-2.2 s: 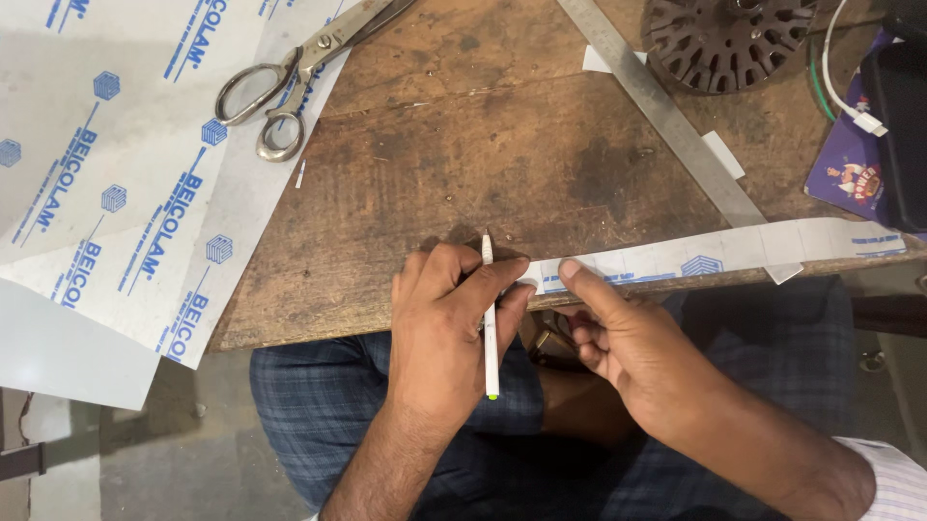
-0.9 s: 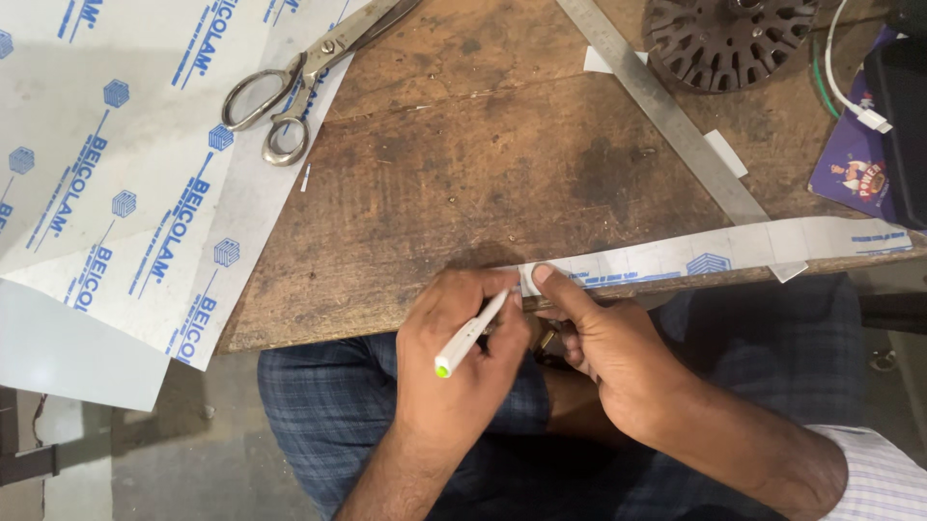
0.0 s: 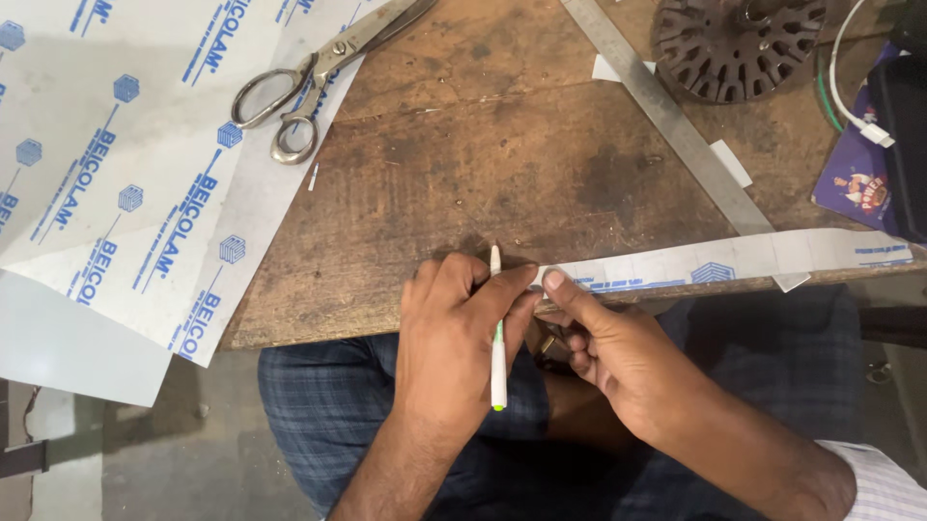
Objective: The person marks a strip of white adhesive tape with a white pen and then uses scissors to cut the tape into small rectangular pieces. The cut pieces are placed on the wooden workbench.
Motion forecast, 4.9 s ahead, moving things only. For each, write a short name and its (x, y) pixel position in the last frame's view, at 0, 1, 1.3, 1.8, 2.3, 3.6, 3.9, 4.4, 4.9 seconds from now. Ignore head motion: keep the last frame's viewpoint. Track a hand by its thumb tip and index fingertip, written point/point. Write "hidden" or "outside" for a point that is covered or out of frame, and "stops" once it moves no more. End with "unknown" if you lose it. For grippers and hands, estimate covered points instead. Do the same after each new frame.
white tape strip with blue print: (704, 263) (688, 261) (689, 259) (683, 263) (679, 260) (687, 255) (693, 258) (699, 273) (668, 303)
white pen with green end: (497, 329) (464, 326) (463, 325) (416, 333) (442, 331) (461, 385) (487, 379) (363, 216) (363, 216)
large metal scissors: (338, 52) (338, 52) (338, 52) (338, 52) (338, 52) (338, 52) (338, 52) (338, 52) (323, 194)
small white template piece: (542, 278) (502, 284) (503, 284) (499, 287) (494, 285) (503, 280) (477, 286) (312, 213) (312, 213)
left hand: (534, 305)/(528, 269) (509, 299)/(501, 267) (509, 300)/(501, 266) (465, 288)/(465, 245) (486, 301)/(476, 282) (498, 330)/(492, 310) (500, 345)/(509, 295) (369, 237)/(386, 185) (309, 255)/(288, 244)
right hand: (555, 279)/(554, 303) (554, 277)/(548, 300) (546, 275)/(531, 298) (517, 280)/(515, 318) (517, 278)/(517, 318) (523, 277)/(532, 318) (534, 283)/(520, 304) (582, 287)/(568, 300) (568, 308)/(556, 320)

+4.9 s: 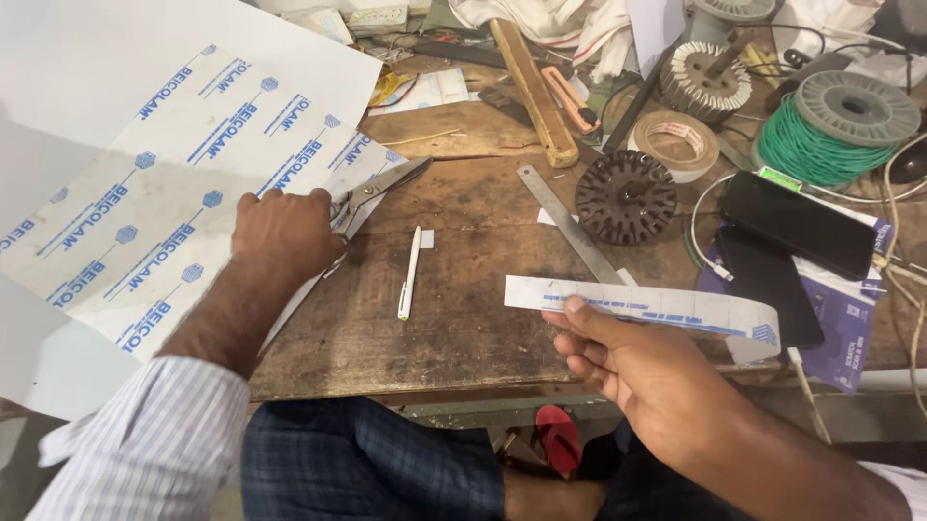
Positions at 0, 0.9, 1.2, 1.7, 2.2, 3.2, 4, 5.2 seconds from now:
white tape strip with blue print: (655, 305) (687, 294) (690, 301) (688, 298) (685, 300) stops
large metal scissors: (362, 194) (545, 406) (550, 400) (551, 391) (550, 389) stops
left hand: (335, 246)/(315, 234) (583, 486)/(547, 426) (575, 493)/(555, 422) (567, 488)/(556, 419) (567, 489)/(553, 410) (557, 484)/(545, 408) (557, 482)/(552, 411) (565, 479)/(558, 415)
right hand: (577, 304)/(562, 318) (594, 290)/(573, 302) (598, 292)/(588, 303) (600, 294)/(589, 302) (594, 296)/(586, 307) (595, 297)/(584, 311) (595, 298)/(583, 309) (582, 301)/(578, 308)

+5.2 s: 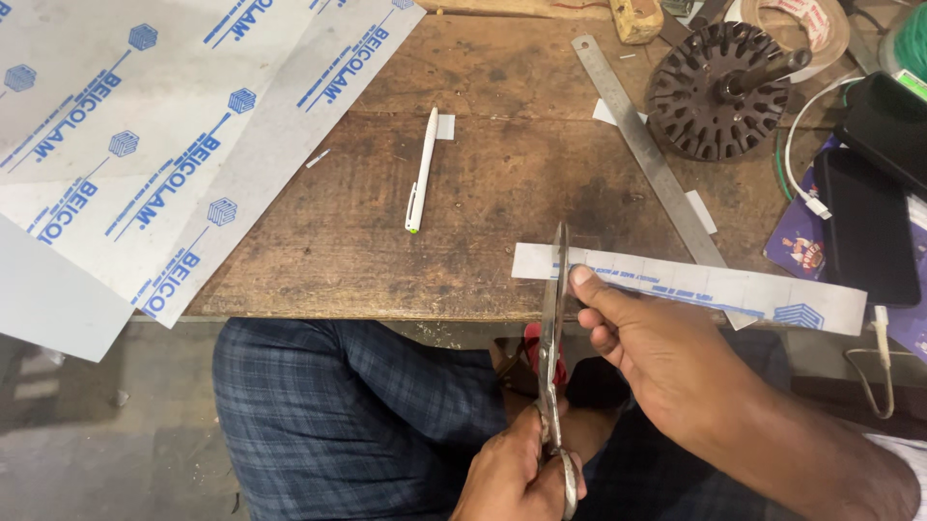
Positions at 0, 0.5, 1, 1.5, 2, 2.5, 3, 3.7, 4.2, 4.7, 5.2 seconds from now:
white tape strip with blue print: (690, 284) (741, 271) (733, 265) (719, 262) (722, 259) (723, 267) (713, 276) (711, 277) (711, 274) (720, 273) (715, 261)
large metal scissors: (550, 368) (552, 340) (440, 232) (515, 164) (462, 178) (462, 178) (462, 178) (462, 178) (462, 178) (462, 178) (451, 171)
left hand: (566, 464)/(558, 400) (566, 448)/(562, 393) (431, 336)/(404, 301) (530, 271)/(537, 205) (415, 228)/(403, 204) (562, 271)/(566, 257) (560, 266)/(556, 255) (548, 263)/(550, 253) (561, 277)/(558, 283) (438, 214)/(424, 184) (393, 239)/(369, 206)
right hand: (585, 281)/(581, 289) (615, 267)/(599, 280) (624, 252)/(599, 263) (597, 270)/(580, 275) (600, 265)/(576, 282) (600, 270)/(576, 284) (597, 270)/(567, 290) (603, 270)/(577, 291) (599, 271)/(581, 292) (617, 265)/(595, 276) (618, 252)/(594, 266)

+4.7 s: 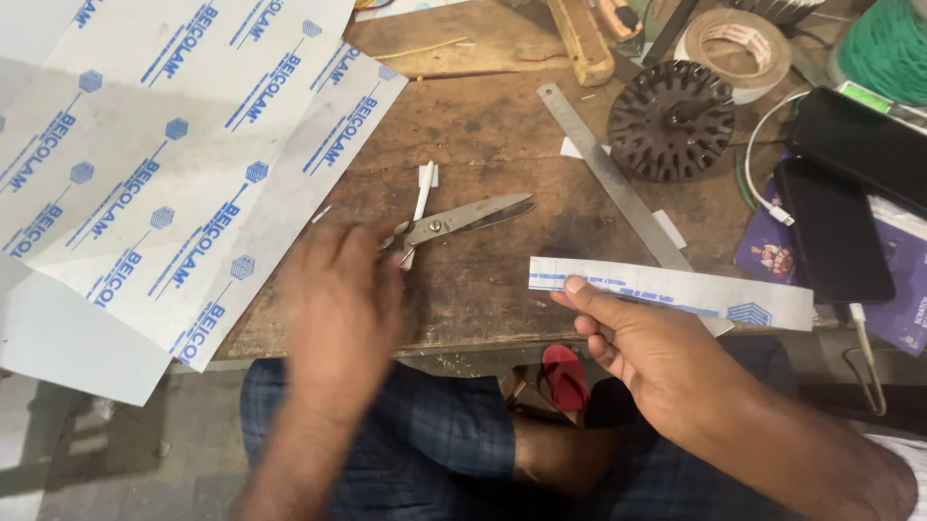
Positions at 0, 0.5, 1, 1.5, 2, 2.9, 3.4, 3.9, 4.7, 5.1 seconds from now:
white tape strip with blue print: (672, 289) (666, 279) (662, 278) (654, 291) (653, 294) (651, 293) (653, 292) (655, 295) (650, 277) (648, 282)
large metal scissors: (429, 229) (419, 218) (489, 397) (539, 395) (539, 394) (535, 391) (536, 390) (535, 385) (543, 392) (544, 391)
left hand: (405, 258)/(392, 233) (371, 283)/(348, 256) (527, 463)/(516, 411) (553, 493)/(542, 423) (548, 488)/(541, 423) (547, 484)/(537, 418) (553, 479)/(543, 420) (549, 472)/(544, 415) (553, 485)/(551, 422) (556, 482)/(545, 420)

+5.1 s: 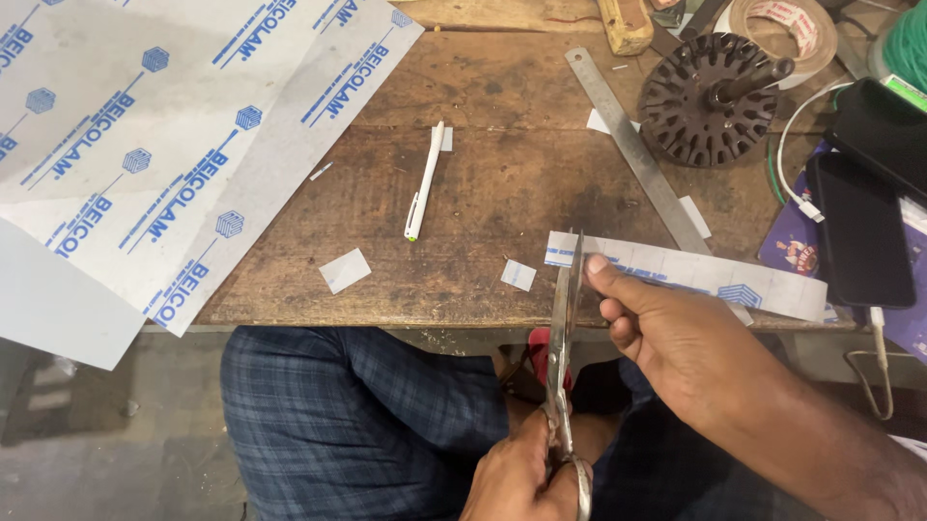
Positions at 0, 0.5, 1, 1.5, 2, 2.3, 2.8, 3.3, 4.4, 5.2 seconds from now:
white tape strip with blue print: (688, 271) (683, 271) (683, 274) (700, 281) (700, 260) (694, 269) (689, 270) (688, 272) (707, 269) (699, 280)
large metal scissors: (559, 376) (555, 374) (557, 374) (555, 369) (553, 373) (560, 373) (558, 373) (558, 372) (557, 372) (547, 359)
left hand: (570, 470)/(559, 405) (564, 471)/(554, 403) (569, 468)/(560, 403) (567, 459)/(564, 403) (577, 470)/(562, 405) (570, 472)/(563, 401) (574, 469)/(560, 402) (569, 467)/(560, 408) (577, 458)/(580, 421) (563, 446)/(569, 411)
right hand: (602, 270)/(595, 283) (598, 268)/(591, 284) (598, 270)/(592, 288) (589, 276)/(586, 284) (615, 257)/(596, 273) (603, 272)/(593, 284) (596, 269)/(589, 288) (596, 272)/(590, 286) (605, 261)/(584, 285) (591, 286)/(574, 297)

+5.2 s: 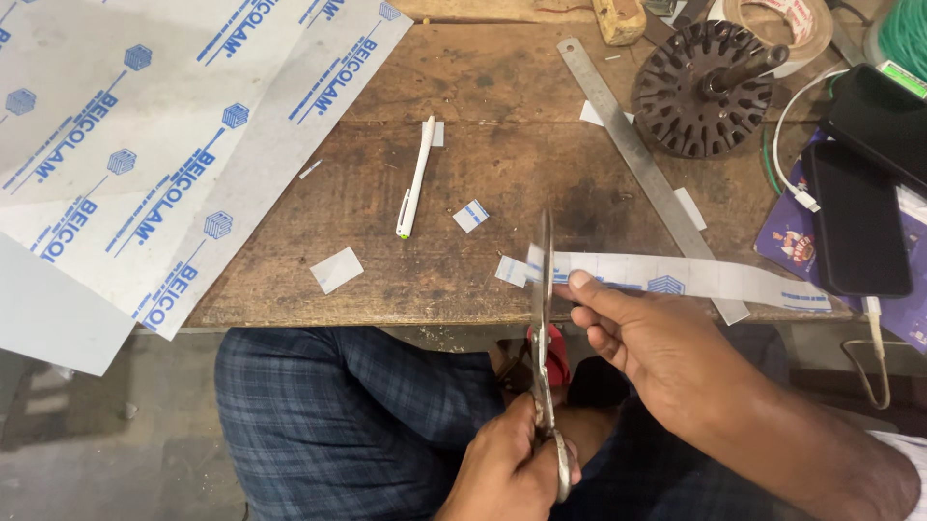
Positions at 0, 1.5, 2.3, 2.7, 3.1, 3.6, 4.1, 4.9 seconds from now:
white tape strip with blue print: (691, 276) (679, 269) (682, 270) (692, 271) (681, 257) (661, 254) (667, 260) (669, 261)
large metal scissors: (540, 357) (554, 369) (554, 366) (555, 360) (536, 373) (555, 368) stops
left hand: (556, 444)/(563, 408) (572, 466)/(559, 404) (570, 459)/(565, 400) (568, 447)/(573, 409) (561, 467)/(553, 410) (578, 466)/(566, 407) stops
right hand: (583, 284)/(566, 295) (589, 272)/(578, 286) (587, 273)/(581, 282) (581, 274)/(577, 284) (581, 258)/(566, 277) (585, 266)/(577, 281) stops

